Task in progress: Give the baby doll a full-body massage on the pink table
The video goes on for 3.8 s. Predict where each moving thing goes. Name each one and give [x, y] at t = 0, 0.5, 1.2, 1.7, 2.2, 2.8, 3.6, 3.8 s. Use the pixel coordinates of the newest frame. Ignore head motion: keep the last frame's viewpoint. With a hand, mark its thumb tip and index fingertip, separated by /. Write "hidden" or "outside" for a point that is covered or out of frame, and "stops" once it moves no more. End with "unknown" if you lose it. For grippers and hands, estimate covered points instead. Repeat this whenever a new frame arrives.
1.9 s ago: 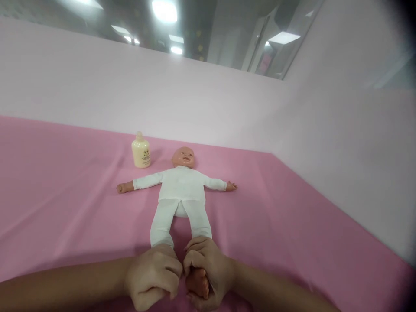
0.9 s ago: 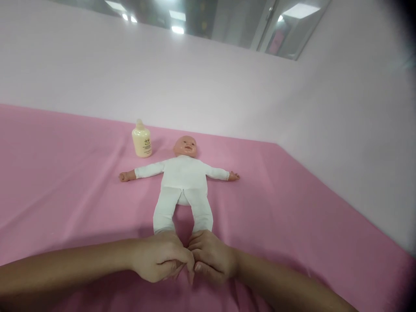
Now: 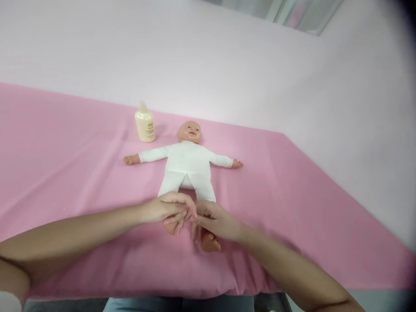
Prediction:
left hand: [191, 207]/[194, 220] [184, 191]/[188, 198] [174, 250]/[197, 193] [177, 232]/[195, 216] [167, 241]/[171, 252] [183, 240]/[185, 256] [185, 218]/[182, 216] [186, 212]/[183, 216]
right hand: [188, 218]/[190, 221] [164, 246]/[179, 230] [175, 220]/[183, 220] [179, 238]/[187, 239] [182, 243]/[192, 227] [194, 201]/[195, 214] [189, 243]/[184, 220] [187, 251]/[189, 222]

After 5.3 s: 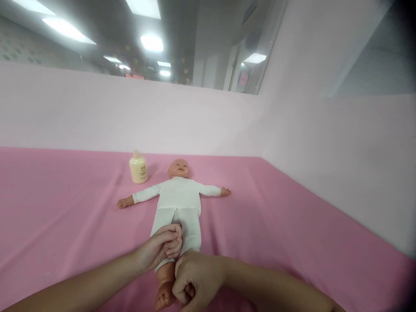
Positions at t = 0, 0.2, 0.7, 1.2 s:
right hand: outside/[189, 300] outside/[193, 300] outside/[198, 311] [168, 283]/outside

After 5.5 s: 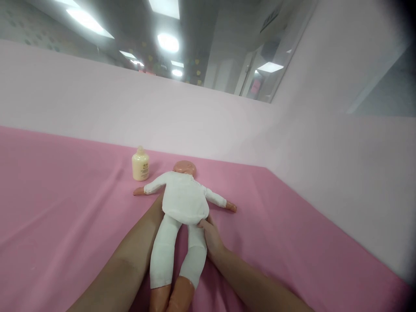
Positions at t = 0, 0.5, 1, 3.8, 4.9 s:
baby doll in white outfit: [185, 208] [183, 211] [176, 214] [179, 211] [179, 211]
right hand: [199, 225]/[197, 206] [200, 225]/[202, 199] [191, 217]/[186, 206] [172, 188]/[173, 172] [182, 188]/[180, 173]

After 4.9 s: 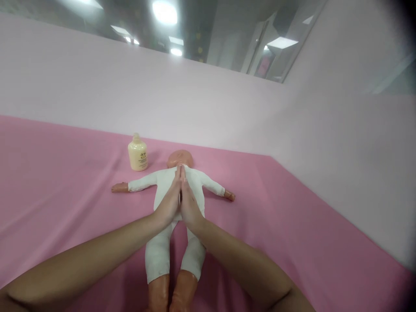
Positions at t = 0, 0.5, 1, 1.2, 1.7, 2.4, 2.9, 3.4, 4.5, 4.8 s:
left hand: [181, 178]/[182, 163] [180, 178]/[180, 162] [177, 173]/[180, 161] [182, 173]/[182, 160] [183, 186]/[180, 173] [177, 182]/[177, 171] [177, 182]/[179, 171] [183, 191]/[190, 186] [176, 188]/[176, 200] [176, 183]/[183, 178]
right hand: [183, 180]/[181, 163] [180, 181]/[178, 165] [179, 178]/[177, 164] [181, 179]/[177, 161] [179, 185]/[176, 172] [177, 190]/[181, 176] [166, 229]/[170, 195] [176, 188]/[169, 185] [180, 192]/[178, 182] [173, 206]/[177, 190]

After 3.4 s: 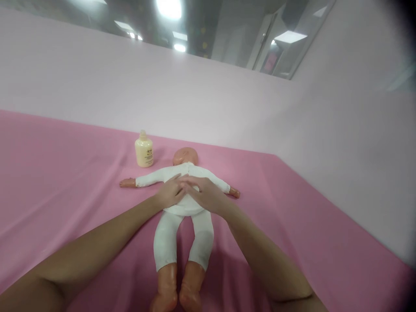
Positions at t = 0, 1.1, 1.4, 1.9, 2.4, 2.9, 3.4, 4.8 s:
left hand: [188, 187]/[195, 183] [182, 184]/[182, 195] [181, 179]/[188, 175] [183, 180]/[182, 167] [183, 180]/[182, 168] [182, 180]/[182, 168] [182, 180]/[183, 167] [189, 188]/[188, 176]
right hand: [183, 184]/[176, 181] [185, 188]/[184, 178] [179, 201]/[182, 186] [178, 199]/[175, 202] [187, 184]/[192, 171] [175, 233]/[181, 193] [188, 179]/[188, 167] [190, 182]/[190, 170]

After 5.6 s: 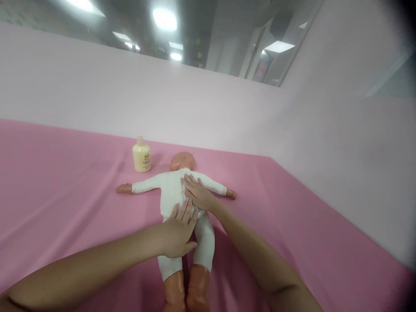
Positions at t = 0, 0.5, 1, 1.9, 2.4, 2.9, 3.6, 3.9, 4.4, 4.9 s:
left hand: [197, 244]/[200, 211] [180, 243]/[185, 211] [194, 206]/[201, 204] [203, 239]/[212, 219] [205, 267]/[221, 239] [199, 201]/[211, 199] [185, 193]/[189, 179] [187, 199]/[196, 189] [180, 186]/[187, 180] [173, 179]/[178, 171]
right hand: [183, 190]/[180, 180] [173, 208]/[164, 195] [172, 236]/[163, 229] [185, 191]/[174, 183] [181, 191]/[177, 180] [169, 213]/[162, 212] [187, 183]/[174, 190] [200, 174]/[193, 170] [186, 186]/[188, 175] [170, 210]/[162, 196]

